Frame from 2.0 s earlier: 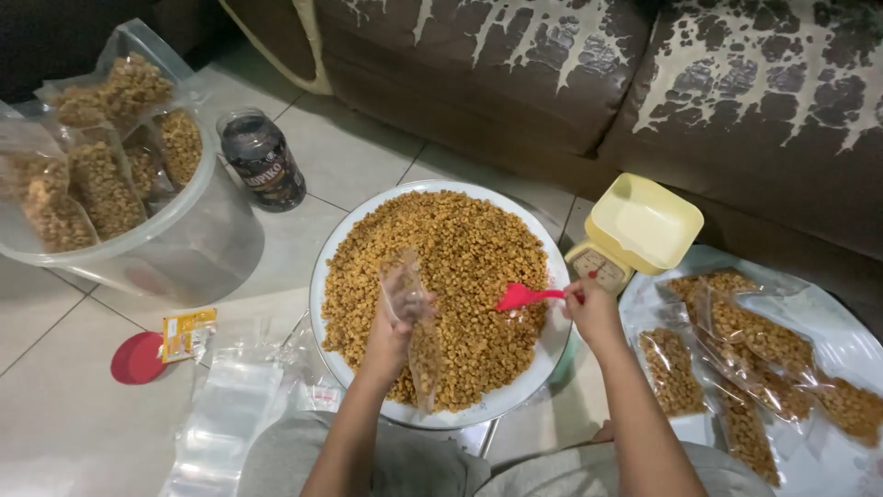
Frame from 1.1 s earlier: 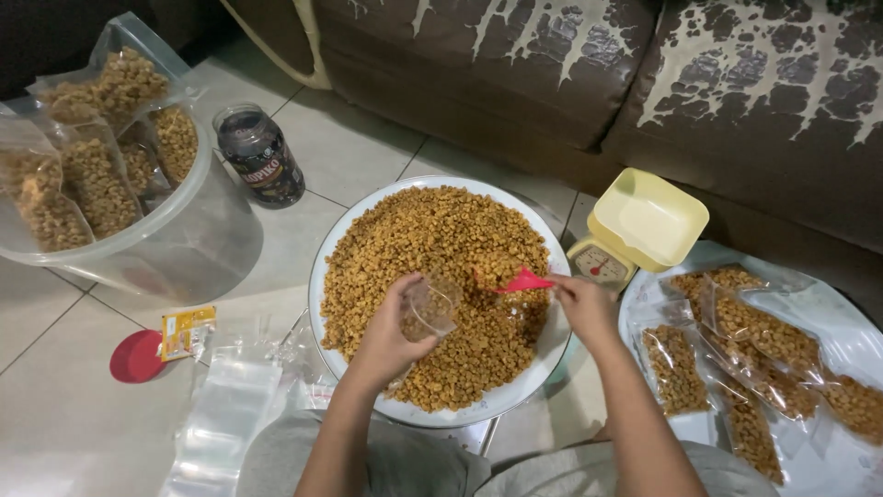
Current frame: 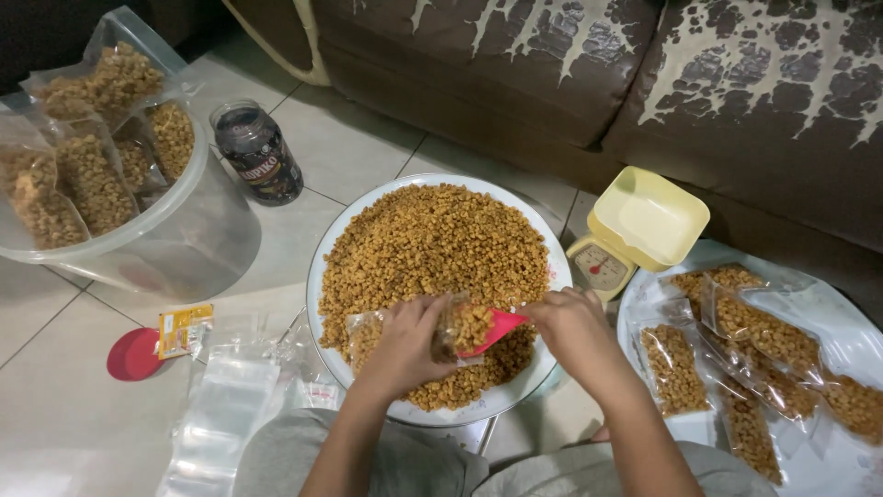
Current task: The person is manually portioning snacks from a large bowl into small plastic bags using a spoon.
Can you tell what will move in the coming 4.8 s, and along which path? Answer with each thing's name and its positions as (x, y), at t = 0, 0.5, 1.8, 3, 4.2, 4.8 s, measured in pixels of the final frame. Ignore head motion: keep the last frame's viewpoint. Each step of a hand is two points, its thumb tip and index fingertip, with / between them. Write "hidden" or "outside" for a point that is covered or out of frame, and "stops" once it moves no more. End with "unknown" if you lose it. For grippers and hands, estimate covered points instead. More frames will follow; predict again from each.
red plastic spoon: (499, 323) (489, 334) (507, 320) (492, 324) (494, 301) (559, 279)
clear plastic snack bag: (411, 334) (439, 332) (413, 321) (413, 339) (428, 318) (395, 327)
left hand: (456, 376)/(448, 297) (509, 381)/(478, 299) (454, 352)/(427, 277) (468, 373)/(456, 294) (477, 341)/(438, 273) (329, 303)/(358, 250)
right hand: (535, 320)/(521, 322) (495, 350)/(504, 331) (523, 315)/(515, 314) (516, 320)/(506, 321) (532, 333)/(521, 302) (592, 293)/(588, 291)

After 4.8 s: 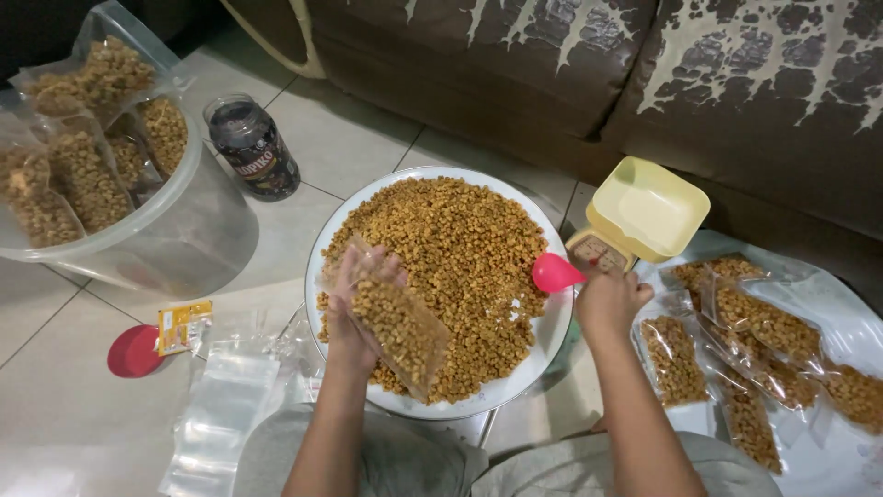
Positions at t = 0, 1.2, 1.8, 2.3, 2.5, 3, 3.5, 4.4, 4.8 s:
red plastic spoon: (560, 273) (484, 301) (522, 300) (538, 306) stops
clear plastic snack bag: (395, 323) (415, 320) (408, 305) (443, 338) (439, 325) (420, 315) (437, 298) (460, 348) (646, 215)
left hand: (328, 300)/(357, 246) (471, 342)/(443, 270) (436, 327)/(382, 265) (431, 345)/(433, 292) (443, 344)/(423, 292) (387, 314)/(373, 271) (448, 314)/(415, 269) (473, 344)/(468, 314) (447, 321)/(455, 294)
right hand: (594, 287)/(589, 286) (519, 323)/(505, 310) (562, 299)/(551, 298) (454, 398)/(463, 273) (426, 373)/(462, 275) (420, 372)/(465, 281) (420, 365)/(473, 272) (480, 336)/(480, 309) (722, 245)/(720, 251)

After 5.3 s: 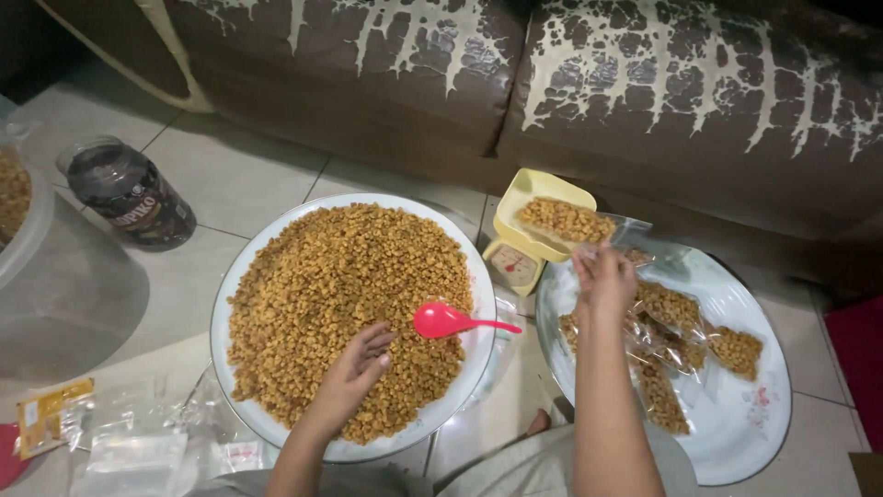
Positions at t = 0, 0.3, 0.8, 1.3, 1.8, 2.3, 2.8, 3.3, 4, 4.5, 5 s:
clear plastic snack bag: (571, 222) (571, 222) (571, 222) (595, 212) (388, 366) (389, 381) (395, 390) (386, 383) (393, 385) (384, 390) (372, 390)
left hand: (391, 356)/(388, 323) (392, 354)/(381, 318) (394, 355)/(379, 318) (371, 344)/(372, 319) (381, 355)/(381, 330) (386, 347)/(388, 341) (397, 353)/(395, 344) (375, 346)/(380, 341) (385, 350)/(382, 340) (379, 349)/(382, 349) (368, 341)/(372, 341)
right hand: (604, 244)/(606, 254) (633, 250)/(618, 260) (620, 246)/(606, 254) (607, 247)/(604, 229) (420, 329)/(411, 318) (405, 343)/(404, 341) (402, 351)/(402, 342) (418, 335)/(411, 329) (419, 333)/(422, 334) (411, 342)/(411, 339) (420, 330)/(417, 331)

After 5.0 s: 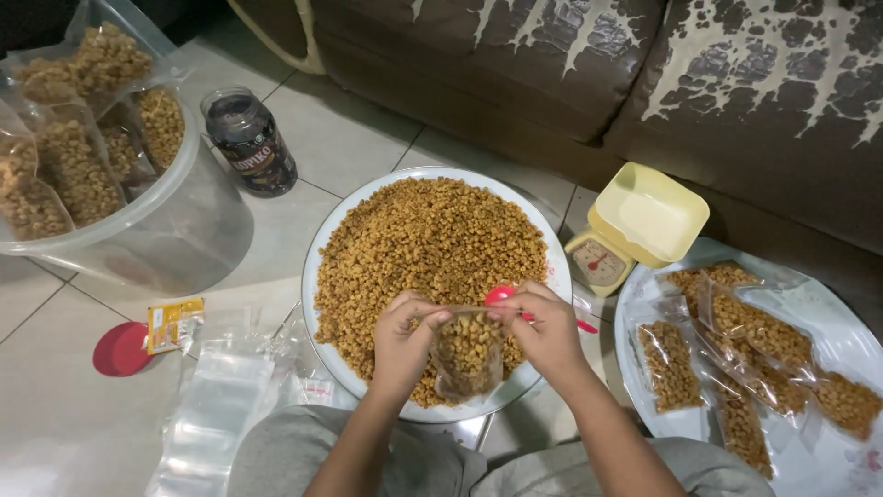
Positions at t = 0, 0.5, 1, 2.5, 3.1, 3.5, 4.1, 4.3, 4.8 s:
clear plastic snack bag: (468, 352) (770, 201) (843, 304) (780, 328) stops
left hand: (443, 310)/(446, 310) (367, 295)/(367, 272) (381, 287)/(384, 271) (214, 305)/(200, 275) (473, 351)/(457, 315) (460, 322)/(459, 297) (452, 325)/(457, 307) (451, 322)/(460, 326) (467, 328)/(464, 328)
right hand: (495, 308)/(492, 309) (742, 255)/(749, 260) (767, 342)/(780, 352) (643, 244)/(643, 237) (482, 309)/(475, 299) (465, 322)/(465, 322) (461, 329)/(458, 329) (459, 329)/(457, 329) (470, 330)/(471, 336)

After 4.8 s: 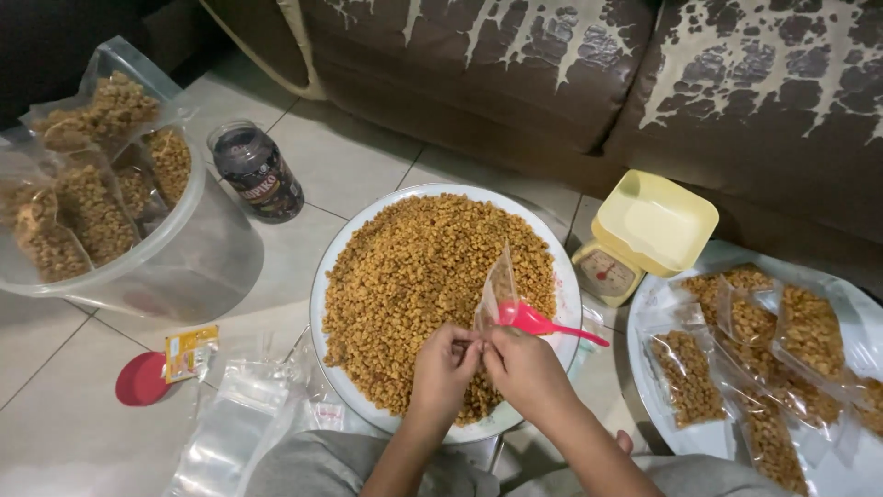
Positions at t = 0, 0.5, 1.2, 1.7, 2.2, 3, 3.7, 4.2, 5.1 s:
red plastic spoon: (538, 322) (538, 322) (538, 322) (538, 322) (538, 322) (538, 322) (538, 322) (533, 321) (504, 295)
clear plastic snack bag: (497, 293) (475, 302) (501, 285) (485, 295) (463, 296) (430, 308) (425, 303) (318, 302) (372, 293)
left hand: (482, 344)/(479, 344) (478, 331)/(469, 334) (476, 332)/(472, 294) (474, 335)/(464, 300) (437, 336)/(469, 288) (451, 363)/(466, 286) (443, 321)/(466, 302) (320, 304)/(341, 290) (360, 295)/(380, 281)
right hand: (485, 346)/(486, 352) (487, 345)/(493, 345) (491, 350)/(484, 314) (502, 340)/(485, 302) (508, 308)/(499, 278) (471, 331)/(476, 300) (473, 340)/(496, 298) (579, 346)/(578, 337) (539, 305)/(526, 295)

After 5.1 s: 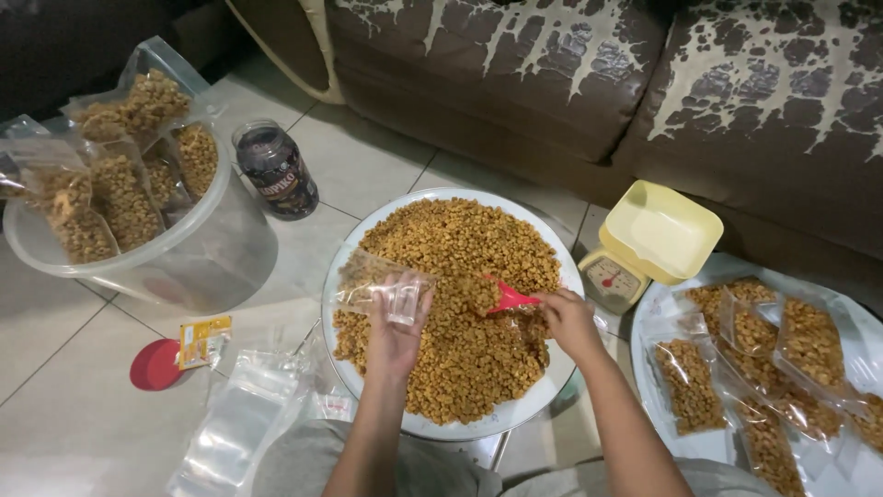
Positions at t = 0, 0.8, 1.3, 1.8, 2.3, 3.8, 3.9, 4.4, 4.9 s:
red plastic spoon: (510, 297) (477, 304) (487, 297) (464, 331) (494, 345) (546, 348) (528, 338) (531, 305) (506, 327)
clear plastic snack bag: (384, 287) (411, 289) (480, 303) (469, 340) (503, 342) (415, 319) (417, 317) (408, 322) (425, 339)
left hand: (373, 287)/(391, 276) (443, 301)/(456, 290) (491, 326)/(518, 360) (523, 385)/(498, 309) (522, 405)/(501, 305) (459, 341)/(419, 277) (463, 338)/(415, 277) (449, 350)/(424, 289) (481, 371)/(463, 305)
right hand: (544, 307)/(532, 298) (515, 318)/(506, 302) (540, 310)/(527, 294) (516, 349)/(491, 322) (508, 369)/(509, 362) (585, 336)/(583, 339) (547, 347)/(542, 347) (548, 308)/(542, 306) (527, 329)/(524, 318)

